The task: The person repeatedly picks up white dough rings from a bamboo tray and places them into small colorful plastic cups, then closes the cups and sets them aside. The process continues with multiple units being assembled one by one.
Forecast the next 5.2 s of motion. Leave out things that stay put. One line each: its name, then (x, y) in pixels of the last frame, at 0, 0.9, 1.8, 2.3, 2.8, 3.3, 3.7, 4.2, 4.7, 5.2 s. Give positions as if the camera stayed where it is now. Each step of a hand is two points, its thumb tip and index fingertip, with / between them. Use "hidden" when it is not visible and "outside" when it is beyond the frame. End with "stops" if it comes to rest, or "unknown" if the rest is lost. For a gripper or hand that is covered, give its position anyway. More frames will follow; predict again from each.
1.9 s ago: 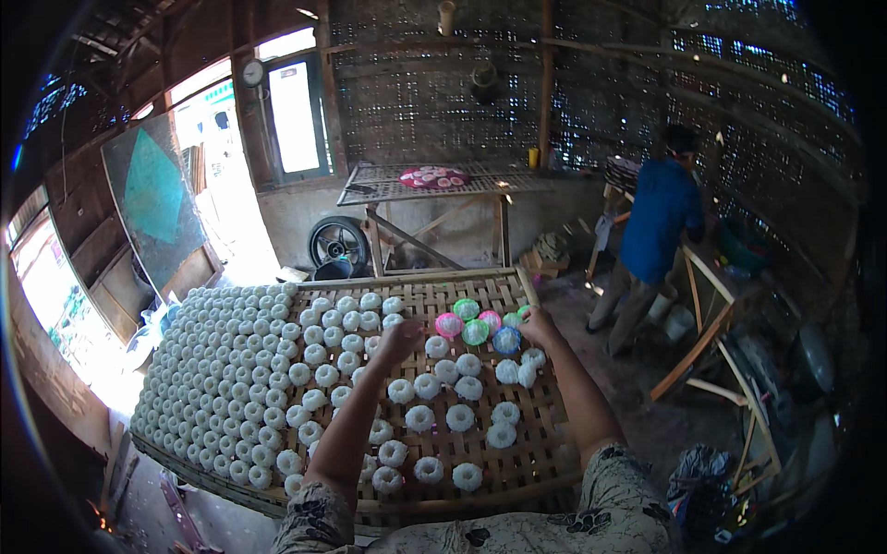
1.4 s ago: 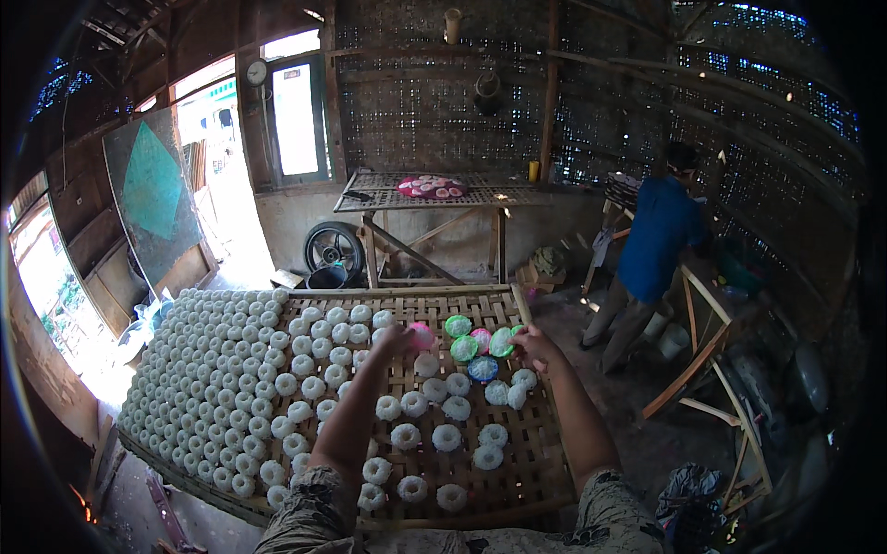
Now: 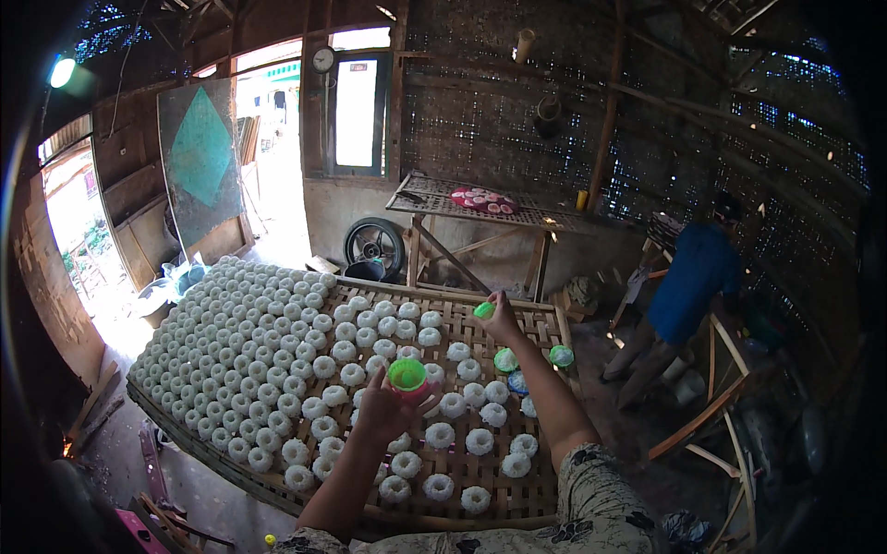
green plastic cup: (406, 374) (420, 401) (432, 400) (427, 407) (436, 406) hidden hidden hidden hidden hidden
green plastic cup: (485, 310) (421, 388) (432, 396) (427, 403) (436, 403) hidden hidden hidden hidden hidden
green plastic cup: (506, 360) (500, 364) (432, 379) (427, 391) (437, 390) (440, 391) (435, 390) (439, 390) (443, 404) (400, 405)
pink plastic cup: (522, 354) (522, 354) (522, 354) (519, 345) (485, 341) (443, 421) (436, 417) (446, 416) (446, 398) (401, 399)
blue plastic cup: (518, 382) (518, 382) (518, 382) (518, 382) (518, 382) (517, 378) (517, 372) (460, 402) (445, 384) (398, 385)
green plastic cup: (561, 356) (561, 356) (561, 356) (561, 356) (561, 356) (561, 356) (561, 356) (561, 356) (561, 356) (545, 340)
left hand: (381, 365)/(413, 363) (389, 375)/(424, 376) (406, 373)/(438, 375) (399, 378)/(431, 380) (410, 378)/(438, 378) (412, 378)/(446, 382) (409, 382)/(443, 387) (424, 379)/(453, 380) (417, 380)/(447, 379) (370, 383)/(409, 382)
right hand: (471, 325)/(487, 306) (491, 366)/(487, 348) (443, 362)/(439, 368) (511, 357)/(517, 336) (487, 328)/(496, 327) (512, 386)/(515, 364) (511, 382)/(523, 362) (469, 387)/(467, 383) (473, 361)/(473, 349) (540, 355)/(550, 335)

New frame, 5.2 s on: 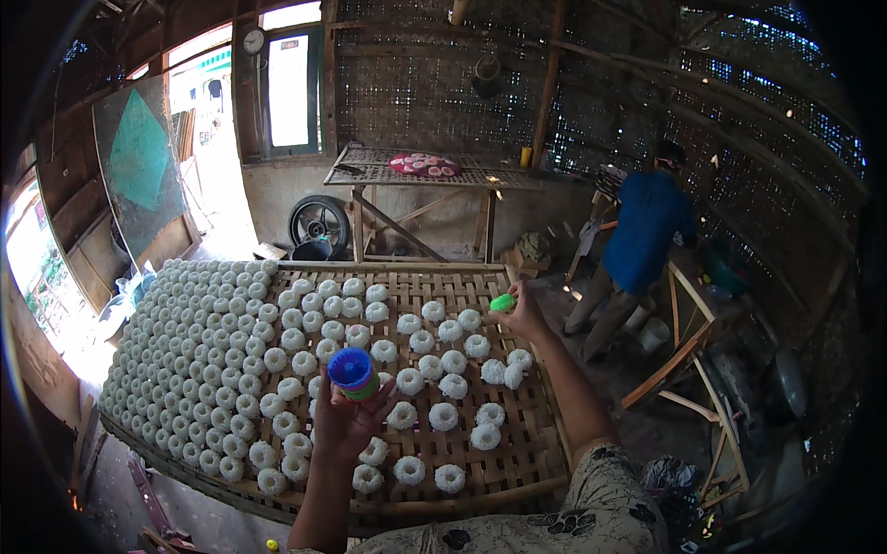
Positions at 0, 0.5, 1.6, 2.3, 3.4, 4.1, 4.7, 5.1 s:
green plastic cup: (358, 389) (407, 401) outside hidden hidden hidden hidden hidden
pink plastic cup: (355, 384) (405, 395) outside hidden hidden hidden hidden hidden
blue plastic cup: (351, 368) (403, 380) outside hidden hidden hidden hidden hidden
green plastic cup: (502, 302) (466, 347) outside hidden hidden hidden hidden hidden
white dough ring: hidden hidden hidden hidden (291, 461) (281, 452) (271, 444) (267, 452)
left hand: (322, 370)/(363, 363) (374, 378)/(413, 377) (464, 537)/(474, 495) outside/(505, 551) (248, 464)/(245, 454) (272, 471)/(271, 461) (260, 490)/(264, 480) (258, 486)/(258, 467)
right hand: (498, 317)/(507, 296) (485, 343)/(484, 330) outside outside (286, 487)/(287, 474) (287, 493)/(287, 473) (277, 451)/(274, 426) (272, 454)/(271, 440)

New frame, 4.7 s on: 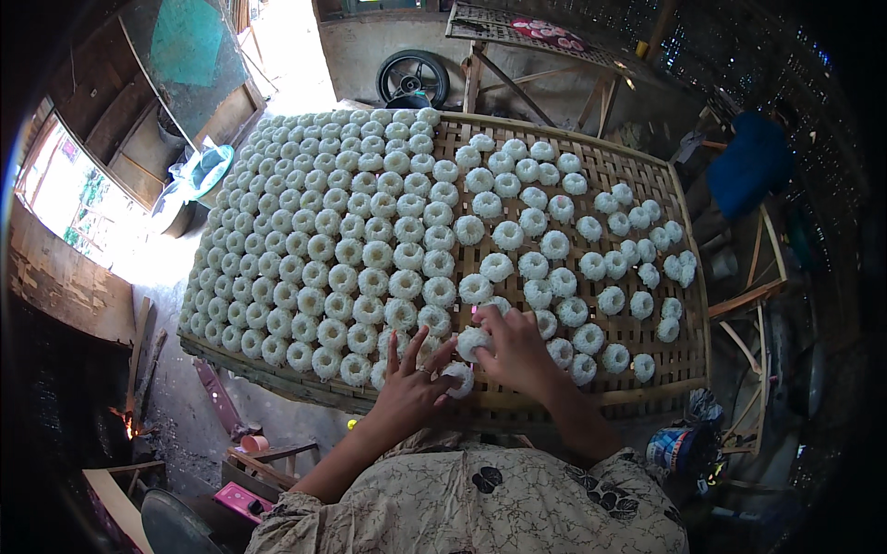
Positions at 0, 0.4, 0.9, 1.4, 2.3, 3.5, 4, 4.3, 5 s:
white dough ring: (474, 343) (457, 353) stops
white dough ring: hidden hidden (492, 314) (466, 319) stops
white dough ring: (486, 205) (486, 205) (486, 205) (486, 205) (486, 205) (486, 205) (486, 205) (490, 212) (468, 209)
left hand: (443, 400)/(451, 388) (443, 396)/(447, 373) (438, 350)/(439, 329) (442, 339)/(442, 322) (446, 316)/(448, 293) (444, 295)/(441, 269) (380, 309)/(374, 286) (372, 311)/(366, 291) (459, 188)/(462, 182)
right hand: (479, 350)/(481, 321) (463, 353)/(462, 336) (495, 315)/(508, 301) (469, 323)/(482, 308) (498, 254)/(485, 247) (473, 229)/(460, 220) (494, 198)/(479, 191) (498, 210)/(486, 199) (489, 173)/(486, 168)

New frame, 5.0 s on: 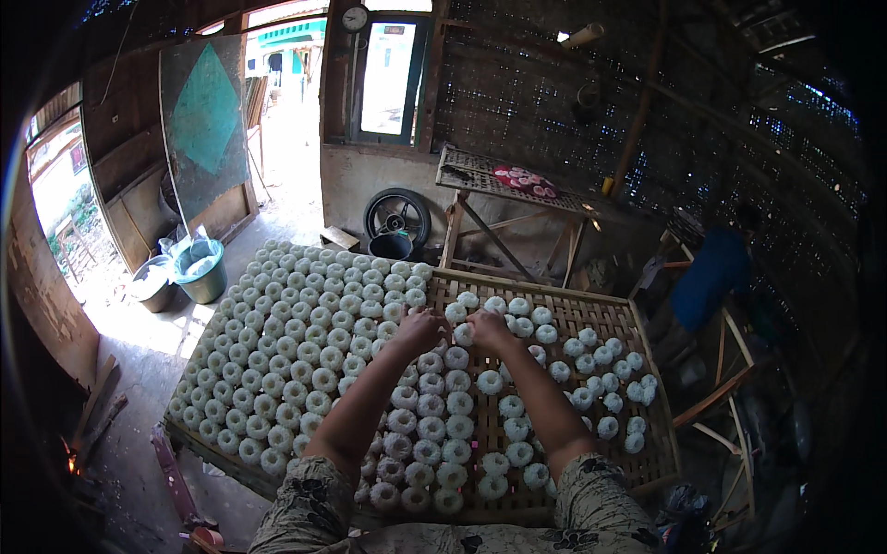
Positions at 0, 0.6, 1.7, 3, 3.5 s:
white dough ring: (464, 334) (446, 341) stops
white dough ring: (467, 301) (467, 301) (443, 302) (438, 289) (428, 291)
left hand: (440, 338)/(443, 333) (429, 344)/(430, 328) (406, 309)/(409, 298) (420, 318)/(424, 309) (417, 313)/(419, 301)
right hand: (466, 325)/(463, 320) (449, 326)/(452, 324) (440, 297)/(455, 290) (437, 288)/(447, 278) (479, 302)/(482, 299)

